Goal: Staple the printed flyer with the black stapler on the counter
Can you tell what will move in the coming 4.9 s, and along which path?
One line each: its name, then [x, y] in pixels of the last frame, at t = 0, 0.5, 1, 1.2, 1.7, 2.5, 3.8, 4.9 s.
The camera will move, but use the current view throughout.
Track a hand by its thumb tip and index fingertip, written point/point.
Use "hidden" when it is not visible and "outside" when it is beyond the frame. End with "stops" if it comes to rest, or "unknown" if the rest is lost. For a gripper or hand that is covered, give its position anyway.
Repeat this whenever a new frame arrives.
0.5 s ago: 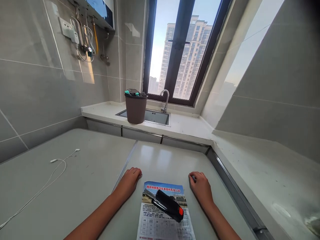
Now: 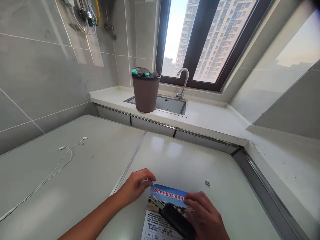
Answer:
black stapler with orange button: [176, 219] [178, 218] [176, 215] [178, 216] [178, 217] [180, 218] [176, 222] [206, 191]
printed blue and white flyer: [167, 217] [167, 217] [167, 217] [167, 217] [167, 217] [167, 217] [167, 217] [176, 239]
left hand: [152, 182]/[157, 182] [154, 204]/[159, 199] [156, 203]/[160, 197] [158, 206]/[160, 202] [153, 198]/[156, 201] [161, 209]/[163, 213] [164, 215]/[173, 212] [156, 188]/[157, 189]
right hand: [189, 209]/[185, 201] [179, 233]/[173, 204] [181, 228]/[172, 211] [182, 228]/[173, 213] [183, 233]/[175, 214] [187, 226]/[180, 209] [178, 220]/[176, 207] [209, 192]/[210, 186]

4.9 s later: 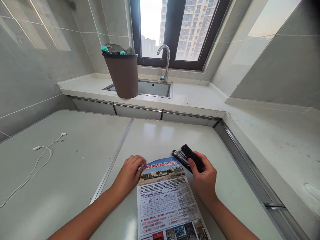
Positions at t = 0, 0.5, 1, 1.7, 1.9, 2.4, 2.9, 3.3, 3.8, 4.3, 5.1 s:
black stapler with orange button: [189, 159] [192, 156] [191, 157] [188, 161] [180, 166] [175, 178] [170, 179] [168, 179] [167, 179] [170, 179] [195, 165]
printed blue and white flyer: [167, 201] [163, 201] [161, 202] [146, 181] [145, 178] [146, 178] [146, 177] [145, 177] [145, 178] [146, 178] [147, 183]
left hand: [145, 165]/[146, 166] [149, 167]/[146, 157] [149, 167]/[148, 155] [132, 149]/[132, 141] [130, 148]/[129, 140] [129, 148]/[131, 141] [130, 148]/[131, 141] [130, 148]/[131, 141] [130, 148]/[131, 141] [130, 148]/[131, 142] [133, 151]/[134, 140]
right hand: [190, 158]/[191, 154] [193, 156]/[195, 152] [191, 156]/[193, 153] [194, 162]/[188, 153] [187, 167]/[179, 159] [182, 182]/[172, 173] [177, 181]/[165, 173] [175, 180]/[164, 174] [176, 180]/[164, 174] [177, 182]/[164, 176] [193, 168]/[195, 164]

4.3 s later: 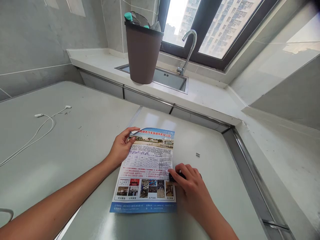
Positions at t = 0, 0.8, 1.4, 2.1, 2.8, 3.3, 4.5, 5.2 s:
black stapler with orange button: [176, 177] [205, 166] [145, 163] [194, 203] stops
printed blue and white flyer: [147, 169] [149, 177] [145, 182] [201, 215] [202, 201] stops
left hand: [139, 136]/[140, 130] [141, 140]/[143, 128] [134, 134]/[137, 131] [144, 144]/[145, 152] [145, 151]/[151, 154] [145, 150]/[151, 155] [145, 154]/[150, 161] [145, 181]/[158, 186]
right hand: [181, 180]/[169, 172] [203, 170]/[205, 167] [147, 171]/[149, 167] [211, 190]/[208, 185] [214, 158]/[215, 165] stops

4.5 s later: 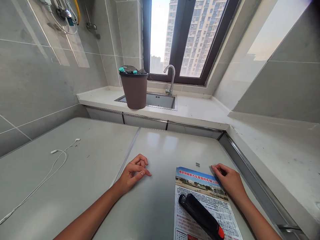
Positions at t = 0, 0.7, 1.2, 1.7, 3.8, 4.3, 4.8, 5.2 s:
left hand: [146, 170]/[152, 176] [147, 192]/[158, 195] [143, 194]/[155, 202] [143, 202]/[153, 213] outside outside outside outside
right hand: [212, 166]/[216, 173] [211, 167]/[215, 173] [211, 167]/[215, 173] [210, 168]/[215, 173] [181, 230]/[176, 233] [182, 226]/[178, 236] [182, 225]/[178, 236] [180, 229]/[180, 224]

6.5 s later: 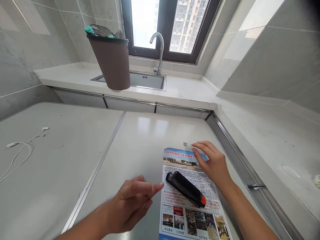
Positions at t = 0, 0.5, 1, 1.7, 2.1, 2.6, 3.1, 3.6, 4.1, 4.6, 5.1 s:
black stapler with orange button: [186, 188] [186, 188] [186, 188] [186, 188] [128, 180] [136, 178] [166, 164] [161, 164] stops
printed blue and white flyer: [190, 197] [189, 199] [146, 191] [139, 187] [137, 189] [143, 194] [160, 194] stops
left hand: [146, 200]/[161, 188] [125, 155]/[136, 156] [105, 138]/[111, 148] unknown
right hand: [195, 150]/[191, 146] [179, 155]/[176, 144] [141, 147]/[140, 138] [179, 146]/[183, 157] [128, 178]/[133, 167] [137, 187]/[142, 184] [168, 172]/[169, 170] [165, 168]/[162, 161] [169, 166]/[163, 159] [176, 166]/[168, 162] [175, 166]/[168, 161]

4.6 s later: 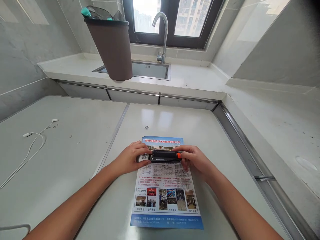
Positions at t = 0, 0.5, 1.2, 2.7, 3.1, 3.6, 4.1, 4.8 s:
black stapler with orange button: [165, 156] [164, 156] [164, 155] [173, 148] [170, 150] stops
small strip of staples: hidden hidden hidden hidden [144, 151] [144, 155] [145, 160] [154, 172]
left hand: [151, 162]/[154, 156] [151, 163]/[154, 156] [150, 158]/[152, 154] [141, 142]/[143, 140] [145, 152]/[146, 149] [147, 159]/[147, 156] [148, 165]/[148, 161] [159, 184]/[154, 172]
right hand: [179, 156]/[171, 152] [179, 156]/[172, 152] [168, 161]/[167, 154] [175, 152]/[175, 145] [172, 155]/[172, 150] [171, 156]/[171, 151] [172, 153]/[175, 146] [161, 176]/[155, 177]

